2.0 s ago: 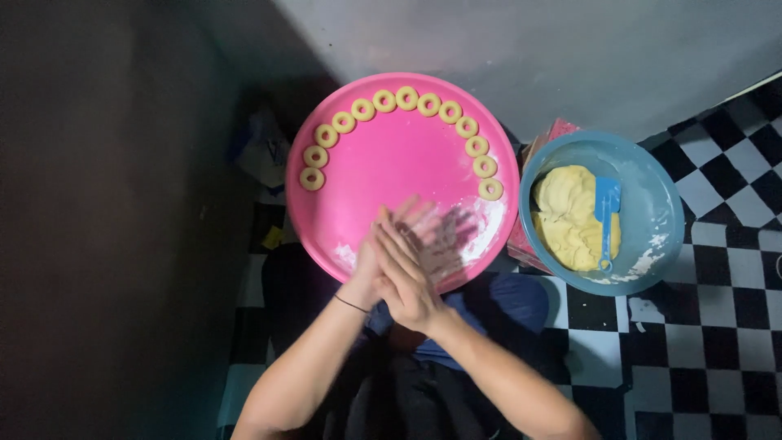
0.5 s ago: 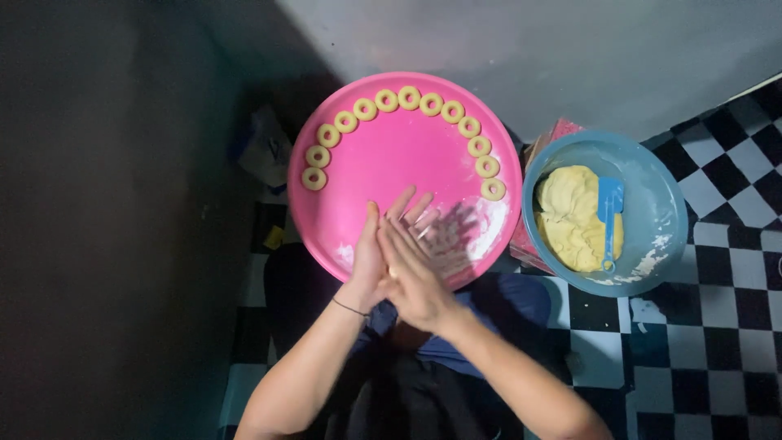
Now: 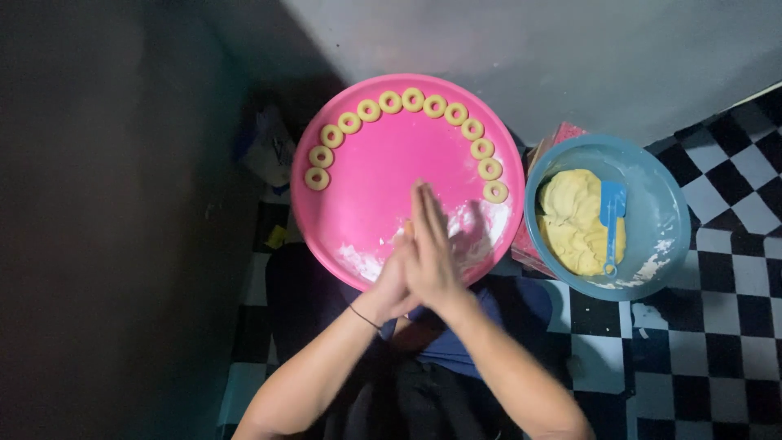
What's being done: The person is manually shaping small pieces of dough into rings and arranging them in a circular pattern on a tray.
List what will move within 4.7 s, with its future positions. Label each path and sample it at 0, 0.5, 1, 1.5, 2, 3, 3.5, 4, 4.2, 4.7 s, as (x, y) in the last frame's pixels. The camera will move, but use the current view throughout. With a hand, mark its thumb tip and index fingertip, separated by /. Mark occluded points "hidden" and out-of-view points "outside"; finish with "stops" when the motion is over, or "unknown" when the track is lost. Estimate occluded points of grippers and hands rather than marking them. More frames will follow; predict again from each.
left hand: (406, 227)/(429, 210) (384, 209)/(431, 199) (390, 208)/(443, 200) (381, 204)/(433, 197) (390, 218)/(445, 221) unknown
right hand: (396, 237)/(408, 193) (373, 280)/(380, 232) (372, 271)/(376, 223) (361, 298)/(362, 251) (393, 255)/(401, 218) (411, 197)/(403, 175) (408, 201)/(401, 181) (409, 186)/(406, 168) (419, 198)/(412, 181) (418, 193)/(417, 179)

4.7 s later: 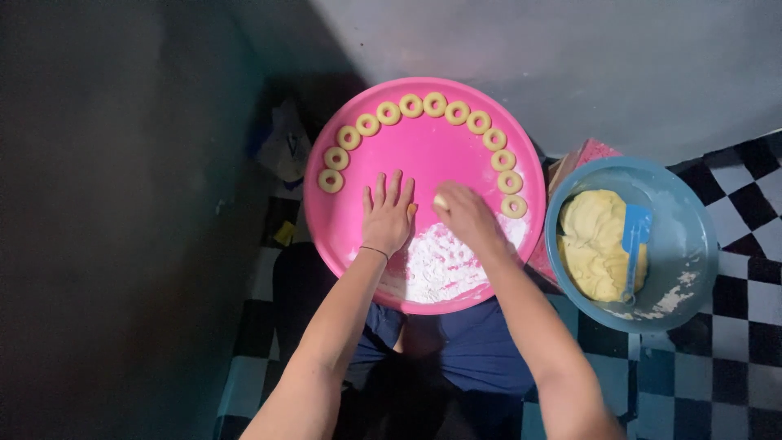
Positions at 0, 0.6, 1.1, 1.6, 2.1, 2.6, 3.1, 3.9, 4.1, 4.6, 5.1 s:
right hand: (436, 204)/(436, 189) (429, 188)/(438, 172) (426, 188)/(434, 172) (424, 190)/(431, 169) (418, 191)/(423, 168) (417, 196)/(418, 175) (422, 197)/(423, 177) (434, 198)/(439, 183) (428, 207)/(422, 190) (575, 276)/(567, 268) outside/(781, 391)

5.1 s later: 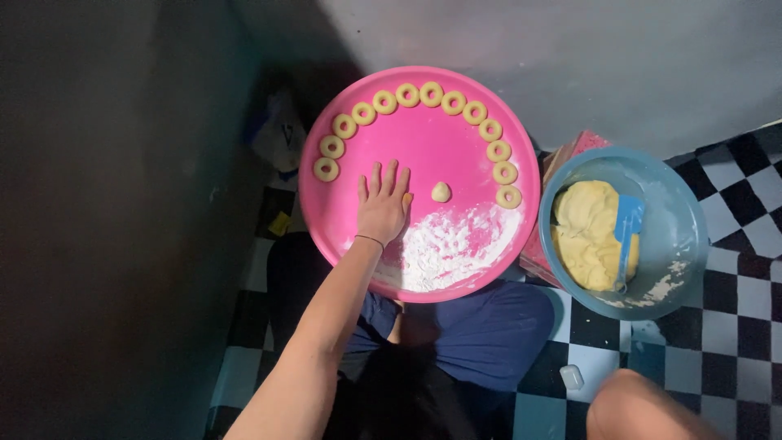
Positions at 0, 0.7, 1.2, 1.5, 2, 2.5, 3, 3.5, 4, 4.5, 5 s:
small piece of pale yellow dough: (441, 192) (435, 187) (430, 184) (428, 182) hidden hidden hidden hidden (439, 182) stops
right hand: (767, 391)/(759, 367) (417, 203)/(418, 184) (414, 201)/(413, 185) (422, 185)/(430, 164) (420, 185)/(425, 163) (418, 190)/(421, 167) (437, 182)/(433, 161) (430, 193)/(427, 171) (444, 203)/(442, 187) stops

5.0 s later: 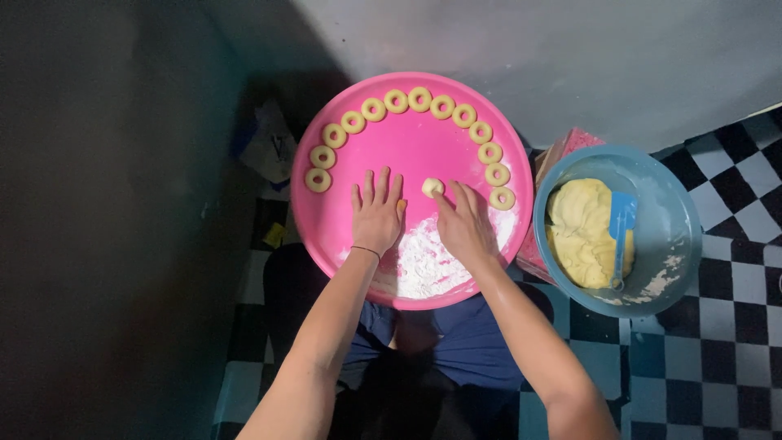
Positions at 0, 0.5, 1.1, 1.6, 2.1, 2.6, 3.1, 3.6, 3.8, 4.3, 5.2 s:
right hand: (441, 212)/(434, 194) (444, 213)/(437, 187) (450, 212)/(438, 188) (445, 217)/(434, 185) (445, 208)/(426, 180) (452, 207)/(429, 178) (456, 209)/(435, 178) (445, 211)/(425, 183) (441, 211)/(420, 185) (449, 205)/(441, 177) (435, 212)/(423, 186)

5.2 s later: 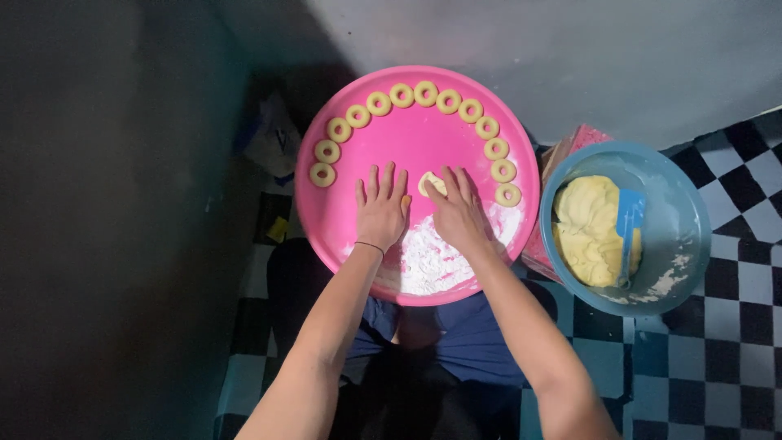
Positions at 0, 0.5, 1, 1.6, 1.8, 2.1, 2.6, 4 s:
right hand: (440, 210)/(428, 184) (435, 222)/(435, 186) (439, 198)/(428, 175) (433, 224)/(446, 195) (432, 227)/(434, 191) (433, 198)/(431, 170) (439, 188)/(437, 177) (447, 206)/(440, 196)

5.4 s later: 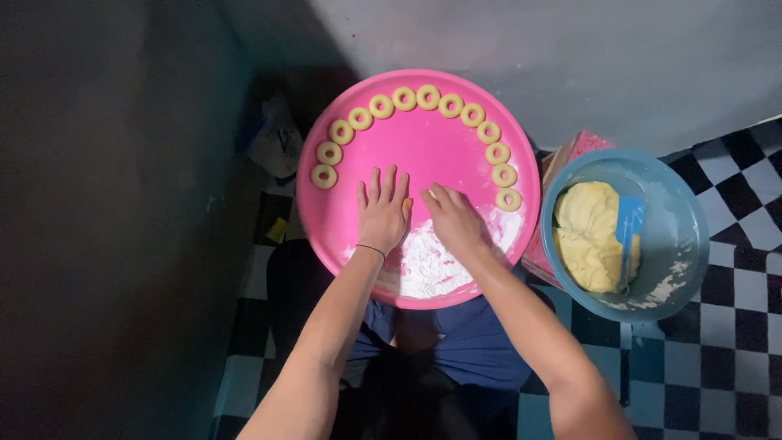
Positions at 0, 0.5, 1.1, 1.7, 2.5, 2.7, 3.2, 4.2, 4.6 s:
small piece of pale yellow dough: (433, 192) (431, 193) (434, 185) (444, 185) (439, 185) (440, 188) (441, 178) (437, 183) (440, 187)
right hand: (431, 210)/(423, 191) (427, 200)/(426, 188) (432, 193)/(434, 167) (437, 194)/(442, 177) (427, 201)/(422, 179) (435, 201)/(430, 187) (439, 184)/(436, 168) (445, 182)/(446, 160) (439, 192)/(443, 168)

